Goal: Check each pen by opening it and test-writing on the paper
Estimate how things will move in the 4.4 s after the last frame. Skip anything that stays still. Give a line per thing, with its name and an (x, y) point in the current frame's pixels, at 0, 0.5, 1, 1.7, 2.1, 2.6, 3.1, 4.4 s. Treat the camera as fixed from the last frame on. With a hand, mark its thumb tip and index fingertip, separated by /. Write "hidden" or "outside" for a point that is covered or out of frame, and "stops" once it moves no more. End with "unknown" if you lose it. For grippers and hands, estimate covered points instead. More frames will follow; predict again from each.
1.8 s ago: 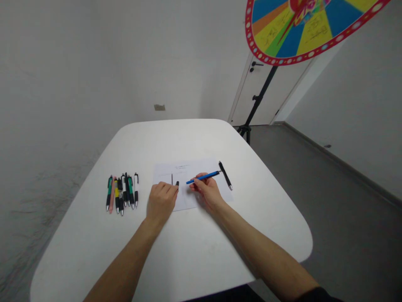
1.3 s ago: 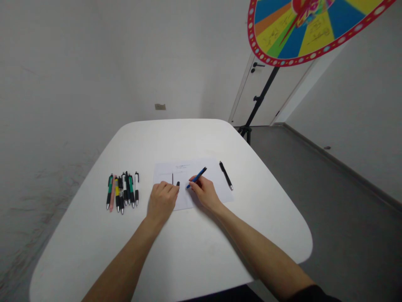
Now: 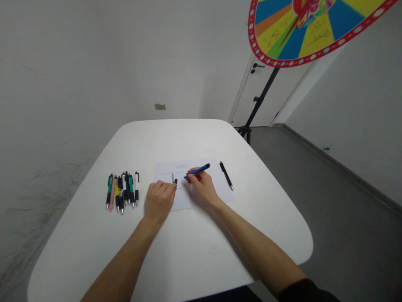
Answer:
blue pen barrel: (198, 171) (199, 173) (197, 173) (190, 174) (188, 173) (189, 177) (192, 177) (191, 184)
black rubber pen grip: (175, 182) (187, 185) (182, 182) (186, 188) stops
left hand: (175, 187)/(176, 188) (185, 191)/(185, 195) (180, 188)/(179, 193) (184, 190)/(185, 186) (183, 191)/(181, 188) (184, 192)/(185, 186) (186, 192)/(189, 189) (158, 181)/(161, 179)
right hand: (190, 174)/(188, 173) (194, 180)/(193, 180) (192, 180)/(191, 178) (189, 182)/(188, 186) (188, 181)/(184, 182) (192, 184)/(188, 175) (193, 187)/(190, 187) (199, 179)/(197, 174)

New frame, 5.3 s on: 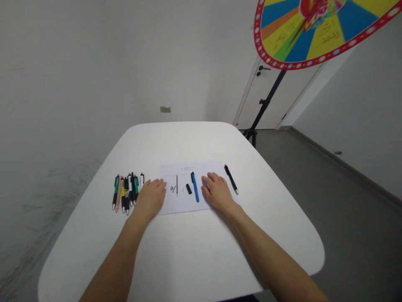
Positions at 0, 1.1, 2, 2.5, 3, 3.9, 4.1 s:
blue pen barrel: (195, 187) (201, 186) (205, 181) (202, 183) (203, 184) (209, 180) (209, 180)
black rubber pen grip: (188, 189) (190, 188) (181, 187) (180, 190) (188, 188) (198, 181) (198, 181)
left hand: (164, 189)/(168, 185) (188, 197)/(193, 190) (182, 188)/(183, 185) (186, 190)/(183, 192) (189, 194)/(183, 184) (185, 192)/(188, 195) (186, 193)/(188, 198)
right hand: (204, 186)/(202, 180) (197, 187)/(198, 188) (201, 183)/(204, 177) (197, 186)/(200, 184) (198, 186)/(201, 185) (205, 179)/(208, 178) (205, 178)/(207, 178)

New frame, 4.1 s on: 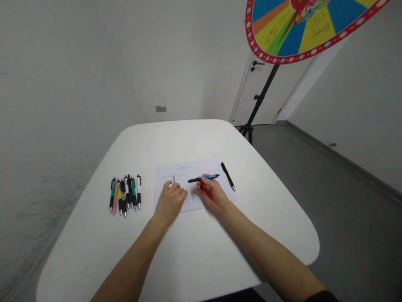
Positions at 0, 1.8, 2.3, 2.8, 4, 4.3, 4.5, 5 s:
black rubber pen grip: (194, 180) (192, 185) (192, 185) (191, 185) (190, 184) (189, 184) stops
left hand: (183, 193)/(186, 197) (157, 272)/(155, 274) unknown
right hand: (201, 177)/(204, 177) (198, 182)/(201, 179) (198, 181)/(201, 179) (198, 181)/(200, 179) (197, 181)/(199, 178) (197, 181)/(198, 179) stops

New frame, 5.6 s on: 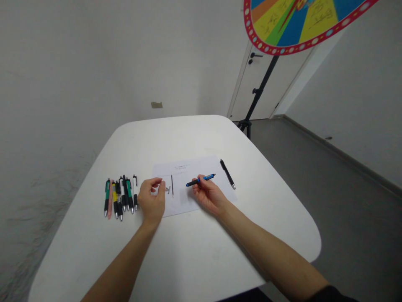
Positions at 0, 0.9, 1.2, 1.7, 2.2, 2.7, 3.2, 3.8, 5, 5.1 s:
blue pen barrel: (202, 180) (203, 178) (204, 178) (206, 176) (209, 175) (203, 178) stops
black rubber pen grip: (192, 183) (195, 183) (196, 181) (198, 179) (200, 177) (193, 183) (193, 182) (191, 186) (192, 183) (192, 183)
thin ink refill: (172, 185) (184, 185) (188, 188) (191, 190) (184, 184) (186, 187) (183, 187) hidden hidden hidden
left hand: (162, 182)/(161, 181) (179, 193)/(184, 193) (182, 193)/(185, 195) (182, 193)/(184, 195) (174, 190)/(180, 185) (182, 192)/(187, 187) (180, 189)/(178, 190) (182, 190)/(183, 192) (178, 187)/(179, 191) (179, 187)/(180, 191)
right hand: (198, 176)/(200, 178) (198, 175)/(202, 176) (199, 174)/(203, 175) (201, 173)/(205, 174) (204, 172)/(208, 172) (198, 178)/(200, 177) stops

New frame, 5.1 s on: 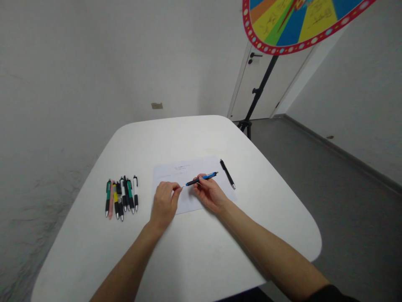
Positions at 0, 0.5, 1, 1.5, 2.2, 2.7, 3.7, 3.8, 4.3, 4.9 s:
left hand: (179, 188)/(180, 191) (179, 188)/(180, 192) (179, 188)/(180, 191) (180, 187)/(180, 191) (185, 191)/(181, 190) (181, 190)/(175, 184) (180, 187)/(178, 188) (179, 186)/(177, 188) (179, 185)/(176, 188) (182, 188)/(179, 190)

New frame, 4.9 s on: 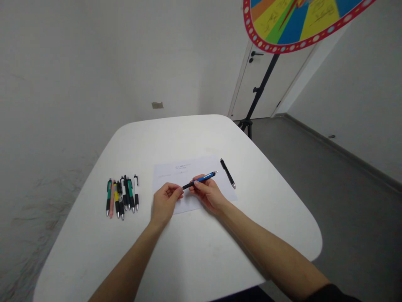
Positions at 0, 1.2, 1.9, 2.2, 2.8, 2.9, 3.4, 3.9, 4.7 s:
blue pen barrel: (200, 180) (200, 182) (201, 182) (201, 182) (200, 182) (201, 182) (200, 182) (203, 180) (228, 175)
black rubber pen grip: (189, 185) (188, 187) (188, 187) (188, 187) (188, 187) (188, 187) (189, 187) (192, 188) (216, 184)
small silver pen tip: hidden (181, 190) (179, 190) (180, 190) (180, 190) (180, 190) (182, 191) (186, 193) (210, 189)
left hand: (182, 187)/(180, 189) (181, 190)/(182, 191) (182, 190)/(181, 185) (181, 191)/(181, 191) (183, 191)/(180, 189) (182, 190)/(180, 187) (182, 191)/(184, 194) (186, 194)/(185, 195) (185, 194)/(185, 199)
right hand: (194, 182)/(195, 180) (194, 181)/(196, 184) (194, 182)/(196, 184) (193, 182)/(196, 184) (193, 181)/(196, 184) (193, 181)/(196, 184) (192, 182)/(196, 184) (212, 164)/(208, 171) (241, 156)/(238, 175)

